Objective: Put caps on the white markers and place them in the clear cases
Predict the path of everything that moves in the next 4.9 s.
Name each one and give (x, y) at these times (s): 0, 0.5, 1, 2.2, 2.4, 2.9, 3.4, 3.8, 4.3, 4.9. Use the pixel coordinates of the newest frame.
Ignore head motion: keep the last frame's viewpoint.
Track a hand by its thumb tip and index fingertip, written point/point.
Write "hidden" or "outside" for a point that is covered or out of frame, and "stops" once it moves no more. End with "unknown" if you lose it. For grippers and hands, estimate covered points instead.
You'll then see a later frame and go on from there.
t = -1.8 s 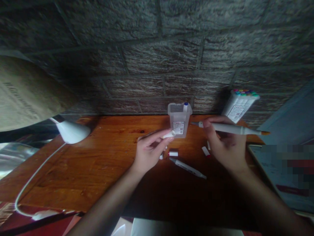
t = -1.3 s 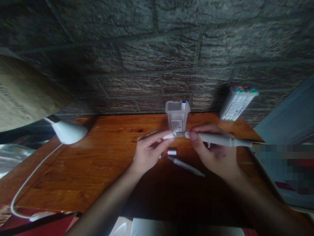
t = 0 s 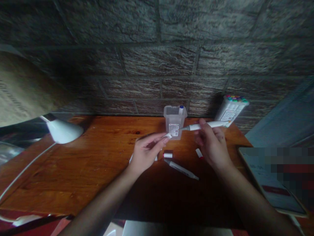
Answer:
white marker with yellow tip: (209, 125) (204, 128) (192, 133) (197, 140) (199, 135) (190, 127) (176, 123) (166, 126) (154, 113) (170, 114)
white cap with yellow end: (167, 137) (169, 135) (170, 138) (180, 147) (180, 141) (170, 134) (157, 128) (146, 125) (135, 119) (153, 126)
white cap with yellow end: (203, 147) (203, 147) (203, 147) (203, 147) (203, 147) (203, 147) (203, 147) (203, 147) (203, 147) (209, 120)
left hand: (167, 140)/(169, 136) (168, 140)/(171, 131) (169, 144)/(170, 138) (177, 150)/(180, 144) (175, 144)/(178, 138) (168, 136)/(169, 133) (155, 129)/(157, 125) (143, 122)/(144, 128) (131, 119)/(133, 119) (151, 131)/(150, 124)
right hand: (200, 119)/(196, 126) (195, 125)/(191, 127) (186, 129)/(184, 144) (190, 133)/(197, 144) (191, 126)/(196, 141) (228, 151)/(236, 155) (184, 144)/(187, 150) (176, 153)/(174, 151) (202, 143)/(209, 149) (210, 119)/(205, 112)

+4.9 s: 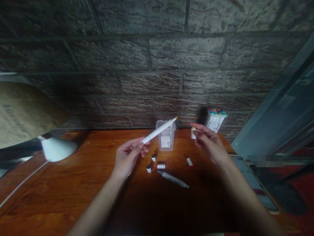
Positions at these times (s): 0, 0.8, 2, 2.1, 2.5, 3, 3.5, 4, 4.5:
white marker with yellow tip: (161, 129) (172, 141) (182, 165) (180, 160) (174, 152) (170, 147) (170, 145) (160, 138) (165, 143)
white cap with yellow end: (146, 140) (156, 149) (168, 163) (164, 158) (159, 152) (154, 148) (153, 146) (145, 143) (148, 145)
white cap with yellow end: (193, 133) (190, 132) hidden hidden (250, 174) (250, 174) (229, 143) (184, 132) (180, 139)
left hand: (145, 145)/(144, 138) (156, 156)/(155, 151) (166, 167)/(170, 160) (164, 163)/(167, 157) (158, 156)/(161, 150) (155, 153)/(157, 146) (153, 151)/(155, 144) (146, 146)/(147, 140) (149, 149)/(151, 142)
right hand: (194, 132)/(190, 126) (189, 134)/(189, 132) (190, 131)/(183, 152) (200, 126)/(189, 145) (202, 122)/(193, 139) (254, 174)/(249, 170) (229, 146)/(225, 139) (190, 131)/(190, 130) (183, 137)/(185, 144)

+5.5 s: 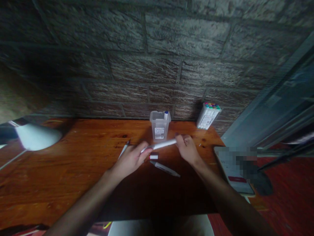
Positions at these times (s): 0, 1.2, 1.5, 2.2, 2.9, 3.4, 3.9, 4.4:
white marker with yellow tip: (162, 145) (160, 138) (151, 140) (158, 151) (171, 105) (164, 124) stops
white cap with yellow end: (146, 149) (138, 141) (128, 134) (146, 138) (175, 93) (170, 106) (166, 116) (166, 116)
white cap with yellow end: (176, 141) (181, 137) (171, 147) (169, 169) (164, 117) hidden hidden hidden
left hand: (149, 149)/(147, 155) (147, 144)/(145, 138) (137, 140)/(134, 129) (146, 145)/(147, 132) (128, 129)/(129, 124) (127, 128)/(127, 124) (126, 127)/(127, 124) (129, 153)/(119, 158)
right hand: (173, 133)/(180, 146) (174, 143)/(175, 136) (167, 152)/(168, 149) (155, 161)/(151, 153) (165, 108)/(169, 102) (165, 118)/(166, 111) (176, 112)/(175, 115) (179, 125)/(178, 134)

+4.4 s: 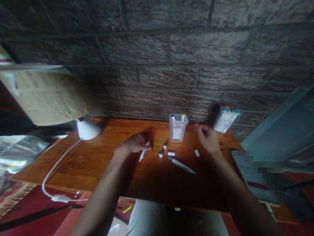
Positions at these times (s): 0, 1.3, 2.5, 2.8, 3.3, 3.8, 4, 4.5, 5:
white marker with red tip: (144, 151) (161, 138) (160, 137) (160, 135) (161, 137) (160, 136) (158, 134) (162, 138) (162, 141)
white cap with red end: (197, 153) (179, 143) (176, 145) (176, 144) (173, 145) (170, 145) (169, 142) (186, 131) (183, 133)
left hand: (151, 148)/(143, 151) (162, 141)/(162, 134) (156, 132)/(159, 132) (157, 131)/(159, 130) (159, 133)/(160, 131) (161, 134)/(162, 133) (155, 131)/(159, 128) (166, 141)/(169, 137) (168, 144)/(171, 138)
right hand: (195, 126)/(194, 134) (178, 149)/(177, 145) (175, 148)/(172, 143) (173, 149)/(170, 141) (171, 146)/(166, 147) (169, 146)/(165, 149) (171, 145)/(168, 144) (188, 132)/(185, 129) (184, 135)/(182, 132)

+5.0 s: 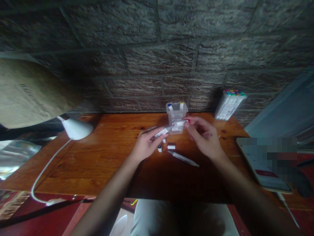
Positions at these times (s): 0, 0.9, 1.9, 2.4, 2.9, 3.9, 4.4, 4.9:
white marker with red tip: (159, 134) (165, 133) (147, 127) (148, 124) (150, 125) (163, 127) (168, 134) (167, 134)
white cap with red end: (183, 123) (174, 128) (133, 117) (134, 116) (132, 119) (146, 128) (154, 138) (154, 138)
white cap with red end: (171, 147) (171, 147) (176, 134) (173, 132) (170, 132) (177, 127) (182, 129) (179, 132)
left hand: (166, 137)/(169, 129) (166, 138)/(169, 130) (148, 122)/(145, 123) (150, 123)/(148, 119) (150, 124)/(147, 118) (157, 129)/(157, 126) (166, 141)/(166, 136) (166, 141)/(166, 133)
right hand: (184, 125)/(181, 122) (174, 133)/(172, 126) (175, 134)/(171, 131) (175, 132)/(175, 129) (173, 135)/(169, 131) (182, 126)/(179, 126) (183, 134)/(180, 127) (182, 131)/(177, 130)

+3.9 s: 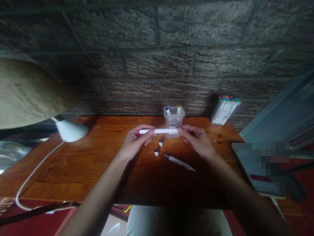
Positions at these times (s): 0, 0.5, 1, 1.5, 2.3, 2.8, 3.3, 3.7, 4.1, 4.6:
white marker with red tip: (160, 131) (166, 138) (164, 138) (169, 143) (168, 140) (171, 132) (167, 146) (189, 94) (179, 98) (174, 114)
white cap with red end: (144, 132) (151, 142) (151, 142) (154, 146) (155, 143) (157, 133) (156, 138) (188, 70) (182, 85) (174, 102)
white cap with red end: (174, 131) (179, 133) (176, 135) (182, 140) (181, 137) (184, 132) (177, 158) (186, 114) (174, 110) hidden
left hand: (155, 132)/(155, 129) (163, 145)/(163, 140) (163, 145)/(164, 136) (166, 151)/(168, 142) (166, 147)/(167, 136) (154, 130)/(155, 134) (156, 133)/(157, 129) (138, 123)/(149, 121) (141, 123)/(147, 120) (145, 125)/(151, 123)
right hand: (179, 130)/(176, 130) (180, 138)/(177, 131) (179, 135)/(174, 134) (179, 133)/(186, 145) (180, 129)/(187, 143) (185, 125)/(185, 139) (169, 148)/(167, 154) (185, 103)/(187, 98) (175, 102)/(177, 95) (174, 109)/(174, 104)

